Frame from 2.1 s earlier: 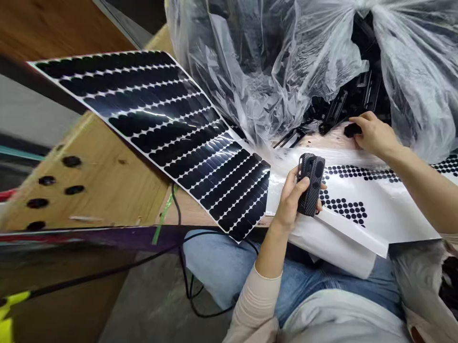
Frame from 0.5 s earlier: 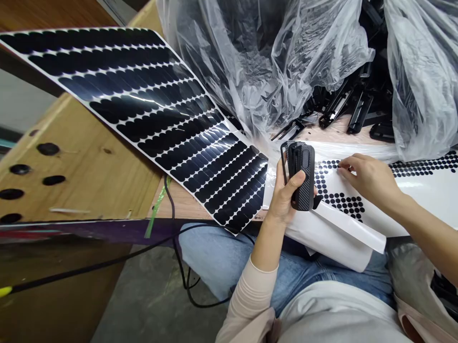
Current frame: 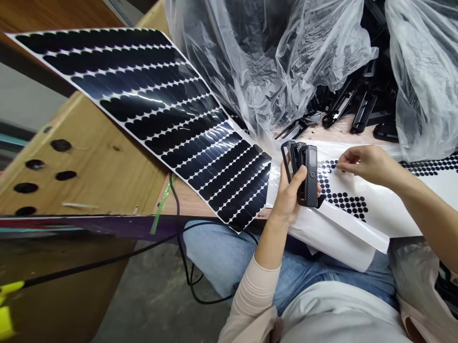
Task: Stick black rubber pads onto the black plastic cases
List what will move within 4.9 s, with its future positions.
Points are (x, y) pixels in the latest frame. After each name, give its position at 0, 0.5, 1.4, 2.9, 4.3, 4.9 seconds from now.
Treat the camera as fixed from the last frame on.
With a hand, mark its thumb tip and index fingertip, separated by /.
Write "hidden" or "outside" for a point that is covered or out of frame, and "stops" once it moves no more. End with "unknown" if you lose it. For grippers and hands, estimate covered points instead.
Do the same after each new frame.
left hand: (307, 163)/(298, 154) (311, 164)/(298, 151) (313, 167)/(297, 150) (310, 170)/(306, 156) (312, 170)/(307, 158) (319, 170)/(306, 157)
right hand: (333, 167)/(339, 168) (314, 174)/(321, 177) (314, 175)/(319, 177) (324, 160)/(330, 164) (323, 157)/(322, 143) (357, 143)/(355, 132)

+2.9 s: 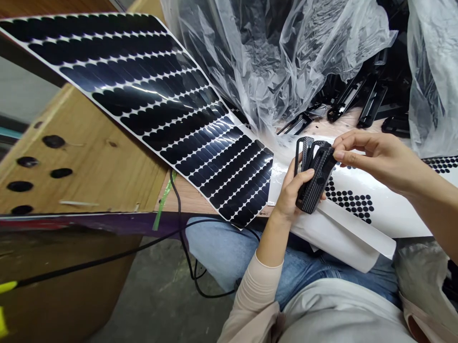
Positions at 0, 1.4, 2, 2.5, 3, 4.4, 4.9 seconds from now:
black plastic case: hidden hidden (356, 118) (321, 177) (319, 172) (322, 174) (316, 172)
left hand: (314, 168)/(310, 153) (317, 168)/(311, 154) (324, 169)/(310, 153) (315, 165)/(308, 153) (318, 170)/(302, 146) (323, 173)/(305, 147) (315, 169)/(304, 150)
right hand: (331, 158)/(336, 161) (328, 154)/(327, 138) (365, 139)/(363, 127) (334, 160)/(321, 147) (334, 167)/(334, 170) (319, 178)/(329, 178) (325, 180)/(327, 182)

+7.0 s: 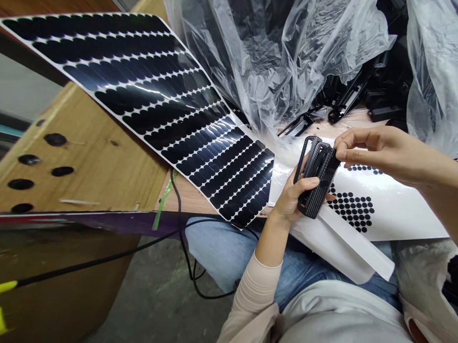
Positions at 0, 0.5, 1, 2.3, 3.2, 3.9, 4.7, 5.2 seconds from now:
stack of black plastic cases: (314, 173) (314, 174) (313, 174) (317, 176) (376, 191) hidden hidden hidden
black plastic case: (321, 183) (320, 183) (320, 182) (322, 186) (396, 217) hidden hidden hidden
black plastic case: hidden hidden hidden hidden hidden hidden (380, 131) (347, 128)
left hand: (321, 178)/(318, 154) (321, 179)/(318, 156) (321, 179)/(318, 154) (323, 183)/(318, 157) (329, 171)/(309, 147) (328, 163)/(324, 153) (324, 175)/(323, 169) (325, 175)/(324, 170)
right hand: (335, 157)/(338, 160) (329, 163)/(337, 160) (330, 160)/(337, 161) (327, 174)/(338, 162) (381, 168)/(361, 145) outside (395, 124)/(381, 118) (363, 133)/(361, 138)

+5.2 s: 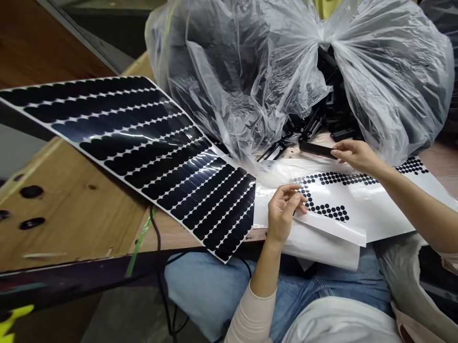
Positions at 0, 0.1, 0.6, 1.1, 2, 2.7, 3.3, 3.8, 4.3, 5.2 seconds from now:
black plastic case: (317, 150) (313, 148) (296, 191) (290, 192) (292, 193) (293, 194) (279, 189) (297, 195) stops
left hand: (301, 193)/(301, 188) (300, 193)/(301, 189) (290, 187)/(300, 190) (287, 187)/(293, 190) (289, 191)/(294, 186) (289, 191)/(294, 189) (273, 185)/(283, 184) (292, 192)/(302, 196) (293, 192)/(304, 194) (292, 192)/(303, 197)
right hand: (330, 153)/(331, 156) (327, 151)/(328, 158) (306, 209)/(308, 214) (327, 184)/(327, 186) (291, 195)/(300, 195) (292, 193)/(302, 185) (300, 227)/(300, 231) (303, 179)/(310, 180) (300, 178)/(308, 179) (301, 176)/(306, 179)

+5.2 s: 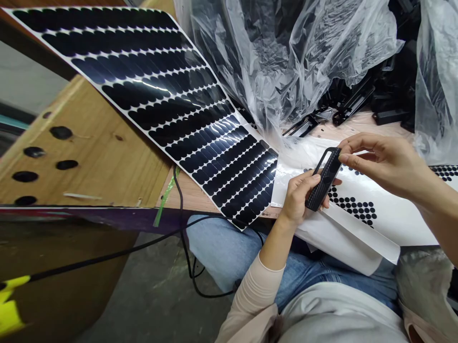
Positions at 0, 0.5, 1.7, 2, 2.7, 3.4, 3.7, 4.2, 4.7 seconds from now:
black plastic case: (323, 178) (323, 179) (313, 171) (314, 171) (304, 168) stops
black plastic case: hidden hidden (353, 111) (371, 128) (314, 171) (318, 172) stops
left hand: (321, 174)/(329, 182) (321, 174)/(329, 181) (317, 169)/(316, 168) (316, 167)/(316, 167) (315, 165)/(313, 165) (316, 168)/(312, 165) (317, 167)/(312, 163) stops
right hand: (337, 157)/(339, 161) (338, 160)/(338, 161) (354, 118)/(364, 109) (391, 110)/(382, 121) (343, 167)/(341, 170) (321, 176)/(328, 175) (321, 174)/(328, 175) (316, 173)/(326, 176) (318, 169)/(327, 162)

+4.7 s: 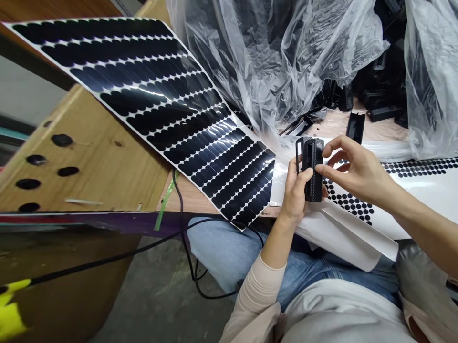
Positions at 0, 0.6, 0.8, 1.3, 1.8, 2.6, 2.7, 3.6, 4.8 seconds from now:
black plastic case: (303, 167) (289, 163) (304, 166) (313, 171) (313, 171) (312, 170) (312, 170) (299, 167) (297, 167)
black plastic case: (315, 170) (298, 163) (313, 170) (320, 176) (320, 176) (319, 176) (320, 176) (312, 166) (305, 170)
black plastic case: (356, 128) (356, 128) (356, 128) (356, 128) (356, 128) (356, 128) (356, 128) (340, 153) (315, 171)
black rubber strip pad: hidden hidden (341, 160) (331, 158) (330, 159) hidden hidden hidden hidden
left hand: (313, 166)/(308, 160) (291, 159)/(301, 162) (309, 165)/(312, 164) (316, 171)/(319, 169) (316, 171)/(318, 169) (317, 171)/(319, 167) (317, 171)/(317, 166) (317, 163)/(309, 159) (312, 168)/(306, 159)
right hand: (314, 167)/(323, 160) (317, 216)/(314, 221) (346, 157)/(348, 159) (334, 153)/(337, 158) (332, 154)/(335, 158) (334, 158)/(330, 151) (332, 159)/(332, 128) (359, 163)/(349, 154) (323, 171)/(333, 174)

